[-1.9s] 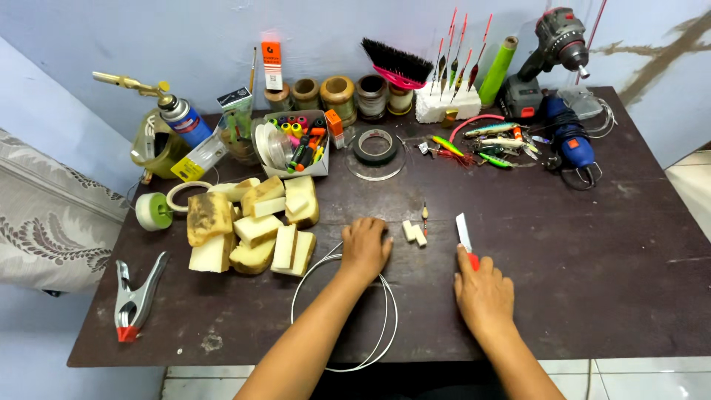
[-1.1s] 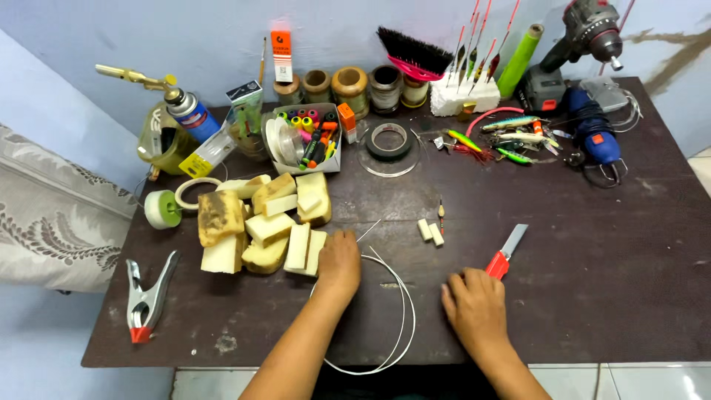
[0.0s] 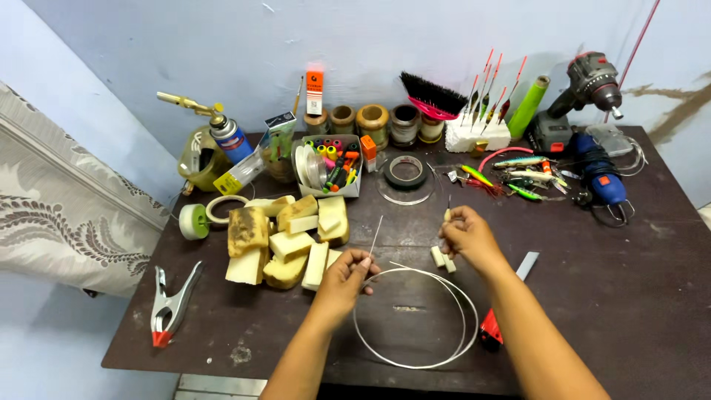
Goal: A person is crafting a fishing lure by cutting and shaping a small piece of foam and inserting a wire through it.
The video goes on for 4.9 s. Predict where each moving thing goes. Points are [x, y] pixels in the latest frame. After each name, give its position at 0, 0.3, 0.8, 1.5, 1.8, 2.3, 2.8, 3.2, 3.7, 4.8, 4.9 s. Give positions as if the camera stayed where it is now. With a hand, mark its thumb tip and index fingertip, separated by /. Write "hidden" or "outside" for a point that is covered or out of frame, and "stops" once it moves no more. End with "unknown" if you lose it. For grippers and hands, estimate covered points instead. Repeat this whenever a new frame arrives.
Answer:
white wire coil: [416, 317] [423, 332] [420, 337] [423, 335] [420, 332] [420, 328] [437, 318] [437, 316] [434, 317] stops
small fishing float: [448, 217] [422, 223] [400, 249] [392, 249] [391, 247] [392, 245] [404, 239] stops
left hand: [365, 261]/[372, 258] [379, 270]/[384, 270] [376, 267]/[383, 271] [378, 275]/[384, 277] [380, 272]/[385, 273] [379, 276]/[387, 272] [395, 273]/[400, 267] [395, 271]/[397, 268] [393, 270]/[395, 268] [389, 272]/[391, 270] [388, 272]/[389, 270]
right hand: [443, 227]/[444, 220] [415, 232]/[418, 229] [399, 242]/[386, 245] [392, 246]/[384, 249] [389, 245]/[382, 249] [391, 242]/[385, 247] [405, 231]/[399, 235] stops

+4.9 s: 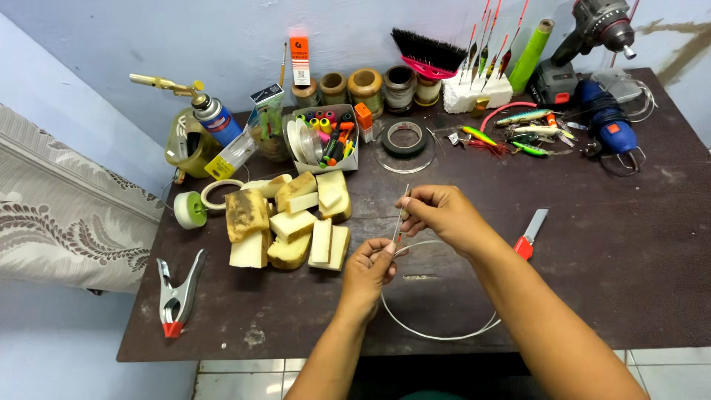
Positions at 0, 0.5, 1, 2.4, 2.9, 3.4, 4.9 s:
white wire coil: [439, 291] [438, 291] [414, 308] [353, 306] [356, 309] [382, 330] [382, 246]
small fishing float: [404, 209] [403, 210] [421, 199] hidden [392, 209] stops
green and black pliers: hidden hidden hidden hidden [345, 145] [395, 166] [460, 279]
left hand: [392, 246]/[393, 244] [391, 248]/[391, 246] [370, 266]/[368, 266] [329, 280]/[327, 282] [334, 281]/[330, 283] [356, 290]/[355, 289] [386, 231]/[388, 227]
right hand: [403, 201]/[398, 208] [401, 203]/[396, 209] [423, 186]/[414, 191] [320, 144]/[336, 146] [343, 140]/[344, 139] [406, 175]/[403, 170] [456, 311]/[433, 270]

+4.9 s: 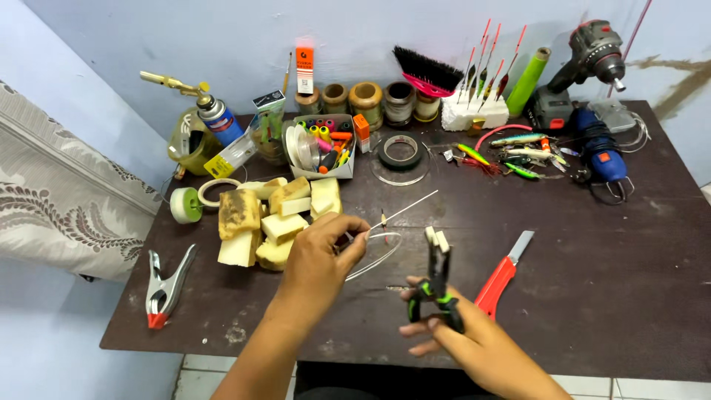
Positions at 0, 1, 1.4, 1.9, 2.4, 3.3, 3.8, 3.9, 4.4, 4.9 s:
white wire coil: [361, 253] [315, 263] [309, 263] [308, 262] [305, 262] [303, 264] [302, 268] [302, 268] [301, 265] [297, 265]
green and black pliers: [435, 291] [402, 260] [400, 259] [398, 257] [395, 257] stops
left hand: [367, 239]/[369, 235] [390, 247]/[386, 246] [388, 251]/[387, 245] [385, 249]/[384, 243] [380, 252]/[380, 248] stops
right hand: [428, 322]/[411, 281] [397, 293]/[388, 257] [402, 293]/[390, 263] [397, 286]/[400, 283] [395, 289]/[385, 270] [388, 281]/[388, 283] [389, 280]/[390, 283] [390, 279]/[392, 283] [380, 280]/[380, 292] [387, 285]/[383, 293]

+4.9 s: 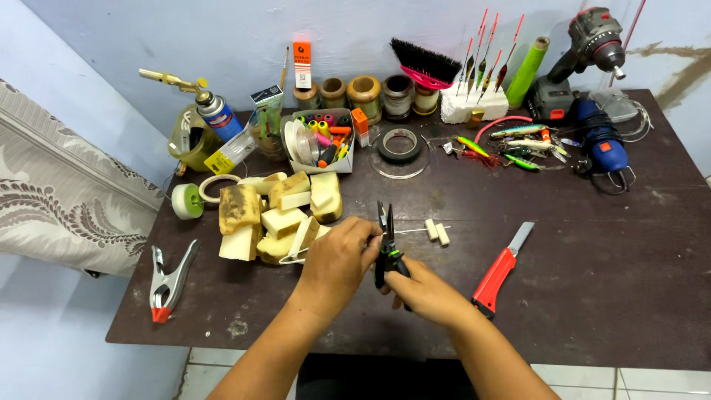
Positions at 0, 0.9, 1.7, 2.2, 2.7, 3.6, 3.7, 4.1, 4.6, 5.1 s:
white wire coil: [297, 256] [292, 254] [287, 255] [315, 262] [288, 263] [236, 311] [242, 309] [247, 299] [246, 306] [223, 338]
green and black pliers: [389, 249] [388, 250] [393, 245] [403, 265] [476, 202] [466, 205] stops
short white wire piece: hidden hidden [425, 261] [425, 261] [425, 261] [409, 252] [409, 252] [410, 250] [416, 244] [424, 235]
left hand: [380, 239]/[375, 238] [380, 240]/[375, 238] [376, 235]/[370, 233] [350, 233]/[347, 232] [266, 212]/[266, 214] [197, 261]/[201, 262] [203, 261]/[206, 262] [206, 256]/[205, 260] [216, 267]/[203, 264] [234, 275]/[229, 281]
right hand: [386, 276]/[383, 284] [384, 276]/[381, 280] [385, 272]/[386, 279] [396, 289]/[384, 260] [466, 208]/[475, 213] [419, 262]/[426, 261] [418, 259]/[425, 261] [421, 258]/[424, 253] [437, 247]/[434, 242] [441, 227]/[445, 228]

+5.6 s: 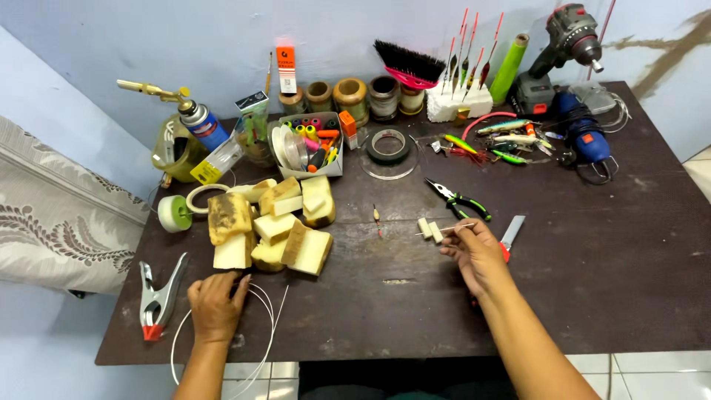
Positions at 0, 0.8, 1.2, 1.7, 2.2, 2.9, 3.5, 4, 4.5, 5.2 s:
short white wire piece: [447, 229] [479, 230] [456, 242] [425, 251] [431, 253] [410, 260] [386, 259] [378, 254] stops
small foam block: [424, 228] [425, 228] [384, 243] [389, 240] [371, 235] [380, 226] [376, 215] [371, 215] stops
left hand: [247, 278]/[238, 278] [426, 241]/[429, 220] [379, 234]/[388, 242] [386, 241]/[387, 238] [362, 230]/[370, 231] [382, 234]/[372, 215] [369, 218]/[372, 200] [363, 220]/[364, 202] stops
right hand: [458, 227]/[461, 228] [485, 238]/[492, 233] [473, 243]/[473, 250] [436, 259]/[430, 254] [438, 269]/[430, 266] [417, 268]/[417, 271] [393, 257]/[390, 264] [386, 254]/[384, 261] stops

